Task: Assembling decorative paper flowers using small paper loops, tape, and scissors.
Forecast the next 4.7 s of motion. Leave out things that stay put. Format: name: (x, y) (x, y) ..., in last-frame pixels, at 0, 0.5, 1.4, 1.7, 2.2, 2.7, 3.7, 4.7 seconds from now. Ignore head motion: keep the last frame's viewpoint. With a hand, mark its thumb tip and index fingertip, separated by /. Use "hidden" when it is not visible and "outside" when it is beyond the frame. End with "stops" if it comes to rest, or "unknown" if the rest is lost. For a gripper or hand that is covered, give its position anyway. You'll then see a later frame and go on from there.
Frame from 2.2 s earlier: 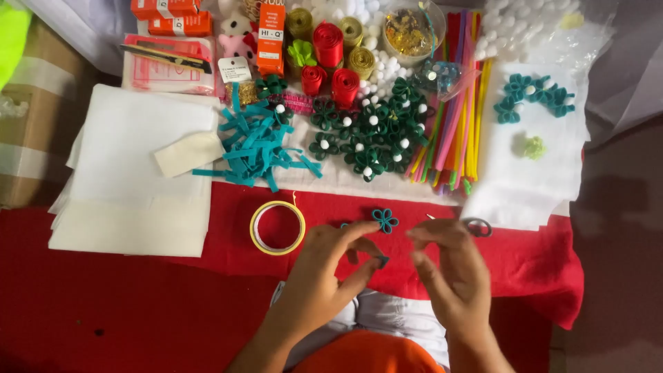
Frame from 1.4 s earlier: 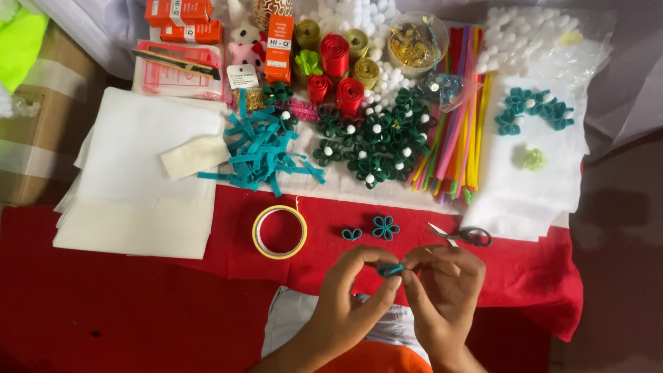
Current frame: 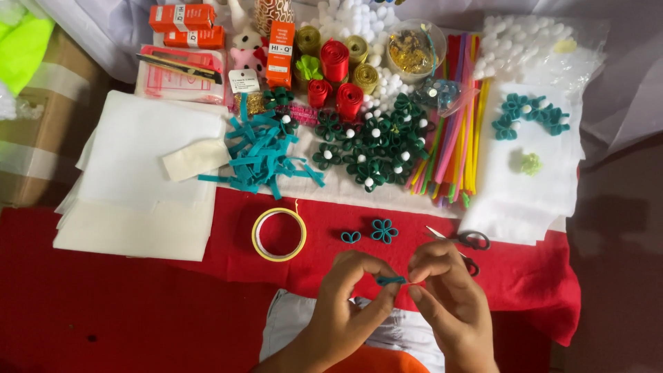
teal petal loop: (390, 280) (392, 282) (396, 284) (398, 288) (398, 289) (399, 294) (395, 279) (367, 251)
left hand: (392, 295)/(391, 279) (395, 295)/(393, 279) (398, 297)/(399, 283) (400, 300)/(399, 287) (401, 299)/(401, 285) (404, 301)/(401, 290) (395, 321)/(390, 262) (328, 265)/(331, 247)
right hand: (410, 297)/(414, 286) (407, 293)/(411, 281) (408, 291)/(413, 280) (408, 294)/(422, 289) (407, 296)/(412, 286) (412, 303)/(415, 290) (406, 293)/(412, 289) (372, 262)/(374, 260)

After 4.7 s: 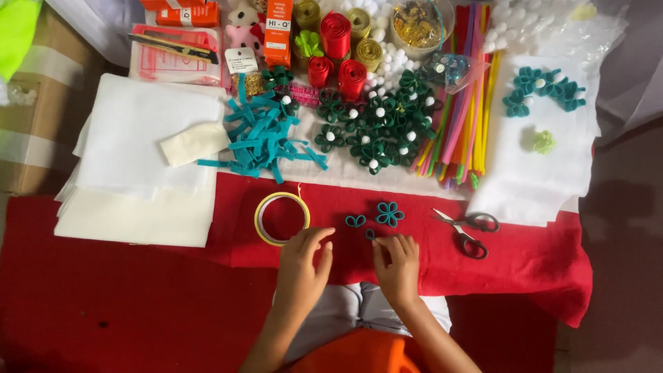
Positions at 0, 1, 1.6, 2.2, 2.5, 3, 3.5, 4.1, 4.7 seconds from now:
teal petal loop: (370, 234) (367, 237) (362, 234) (363, 227) (363, 228) (365, 223) stops
yellow tape roll: (282, 218) (282, 218) (282, 218) (282, 218) (282, 218) (282, 218) (282, 218) (332, 235) (366, 299)
black-handled scissors: (465, 229) (465, 229) (465, 229) (465, 229) (465, 229) (465, 229) (465, 219) (460, 229) (441, 311)
left hand: (329, 249)/(332, 231) (337, 248)/(341, 233) (337, 244)/(342, 219) (340, 243)/(342, 213) (341, 243)/(341, 212) (352, 245)/(358, 221) (315, 224)/(277, 184) (350, 273)/(335, 200) (376, 360)/(389, 266)
right hand: (375, 245)/(377, 243) (366, 247)/(370, 237) (366, 241)/(365, 235) (368, 232)/(366, 228) (368, 232)/(366, 226) (412, 224)/(413, 213) (458, 234)/(477, 213) (461, 249)/(477, 230) (465, 351)/(421, 313)

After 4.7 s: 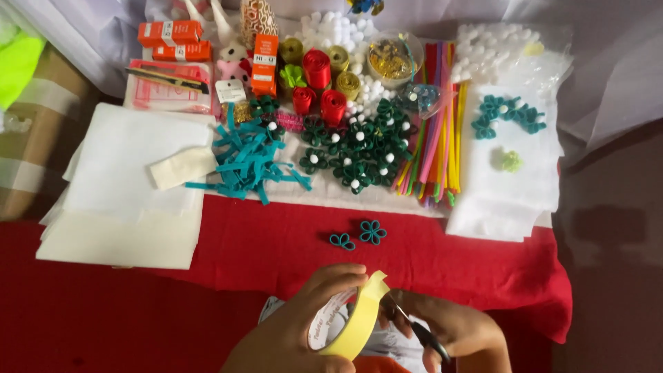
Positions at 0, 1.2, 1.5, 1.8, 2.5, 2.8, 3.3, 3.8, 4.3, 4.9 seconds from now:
yellow tape roll: (347, 319) (354, 336) (353, 335) (348, 326) (265, 238) (259, 241) stops
black-handled scissors: (417, 328) (418, 324) (416, 320) (407, 310) (385, 263) (376, 270) (399, 264) (432, 246) (443, 240) (443, 240)
small piece of tape: hidden hidden hidden hidden (360, 244) (354, 261) (331, 237) (193, 209) (189, 216) (188, 212)
left hand: outside/(367, 284) outside/(375, 302) outside/(374, 300) (352, 372)/(370, 293) (304, 244)/(284, 212) (338, 263)/(347, 252) (329, 259)/(329, 247) (210, 233)/(191, 215) (204, 235)/(189, 219) (198, 227)/(185, 215)
right hand: (438, 364)/(401, 334) (438, 370)/(392, 320) outside/(401, 327) (411, 331)/(406, 328) (373, 288)/(396, 239) (377, 289)/(382, 249) (392, 285)/(401, 250) (424, 262)/(435, 238) (280, 206)/(279, 199) (226, 181)/(226, 177)

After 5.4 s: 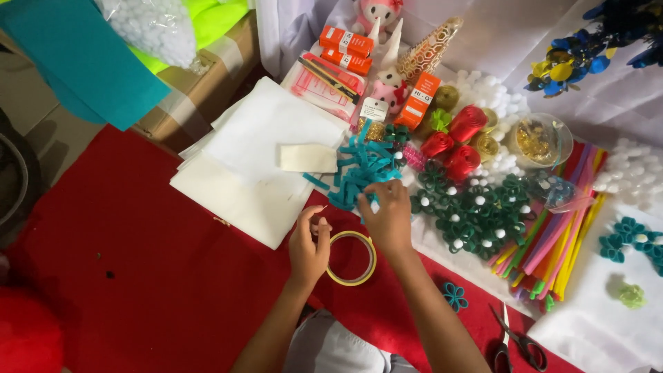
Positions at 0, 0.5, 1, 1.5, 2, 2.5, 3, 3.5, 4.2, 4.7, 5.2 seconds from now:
teal petal loop: hidden hidden (381, 201) (460, 259) (484, 326) (500, 341) (495, 341) (486, 344) (480, 348) (480, 349) (487, 358)
small piece of tape: (324, 206) (325, 207) (327, 208) (329, 205) (401, 258) (502, 331) (497, 310) (479, 291) (486, 319) (486, 320) (489, 329)
left hand: (325, 224)/(321, 209) (327, 224)/(322, 209) (327, 223)/(323, 209) (327, 231)/(326, 208) (441, 310)/(448, 291) (493, 356)/(506, 330) (488, 347)/(499, 310) (484, 351)/(477, 293) (482, 352)/(489, 318) (479, 351)/(490, 319) (476, 363)/(490, 327)
right hand: (361, 198)/(368, 191) (354, 200)/(360, 194) (373, 195)/(373, 186) (466, 272)/(461, 263) (496, 327)/(504, 309) (508, 344)/(503, 338) (501, 347)/(495, 338) (493, 346)/(486, 339) (483, 350)/(475, 342) (476, 356)/(475, 343) (487, 349)/(494, 330)

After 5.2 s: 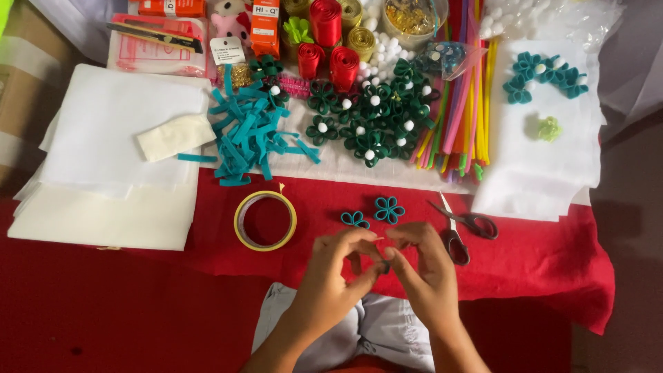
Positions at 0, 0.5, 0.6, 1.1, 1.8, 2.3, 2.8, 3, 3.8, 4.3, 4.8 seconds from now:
teal petal loop: (384, 266) (382, 273) (383, 276) (383, 274) (377, 268) (377, 275) (378, 278) stops
small piece of tape: (379, 238) hidden hidden hidden (396, 275) (395, 275) (393, 275) (392, 277) hidden hidden hidden
left hand: (380, 274)/(376, 237) (375, 282)/(370, 240) (379, 285)/(374, 245) (384, 293)/(381, 264) (378, 282)/(377, 264) (379, 286)/(379, 272) stops
right hand: (388, 256)/(389, 236) (399, 279)/(410, 245) (391, 290)/(409, 249) (391, 284)/(431, 255) (400, 283)/(399, 278) (393, 285)/(395, 277) (392, 285)/(395, 276) (392, 285)/(394, 274) (392, 285)/(398, 275) (390, 286)/(391, 273) (387, 292)/(389, 284)

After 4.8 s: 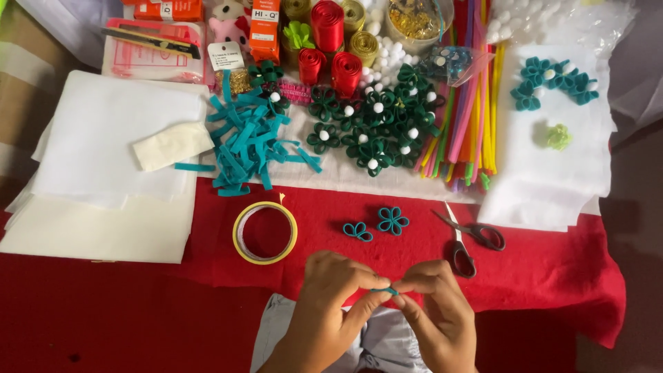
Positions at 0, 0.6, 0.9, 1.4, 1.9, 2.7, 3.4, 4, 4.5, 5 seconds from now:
teal petal loop: (385, 291) (392, 277) (393, 270) (389, 270) (384, 258) (355, 255) (353, 247) (349, 239) stops
left hand: (390, 297)/(385, 286) (379, 313)/(364, 257) (386, 314)/(379, 260) (382, 314)/(381, 262) (327, 273)/(329, 251) (332, 269)/(337, 250) (349, 257)/(348, 248) (345, 250)/(342, 243) (348, 248)/(345, 238) (356, 278)/(348, 244)
right hand: (393, 301)/(394, 292) (400, 291)/(405, 282) (398, 288)/(406, 278) (395, 287)/(398, 278) (395, 268)/(391, 262) (370, 262)/(366, 253) (385, 254)/(390, 248) (388, 252)/(389, 247) (388, 252)/(388, 248) (391, 259)/(391, 251)

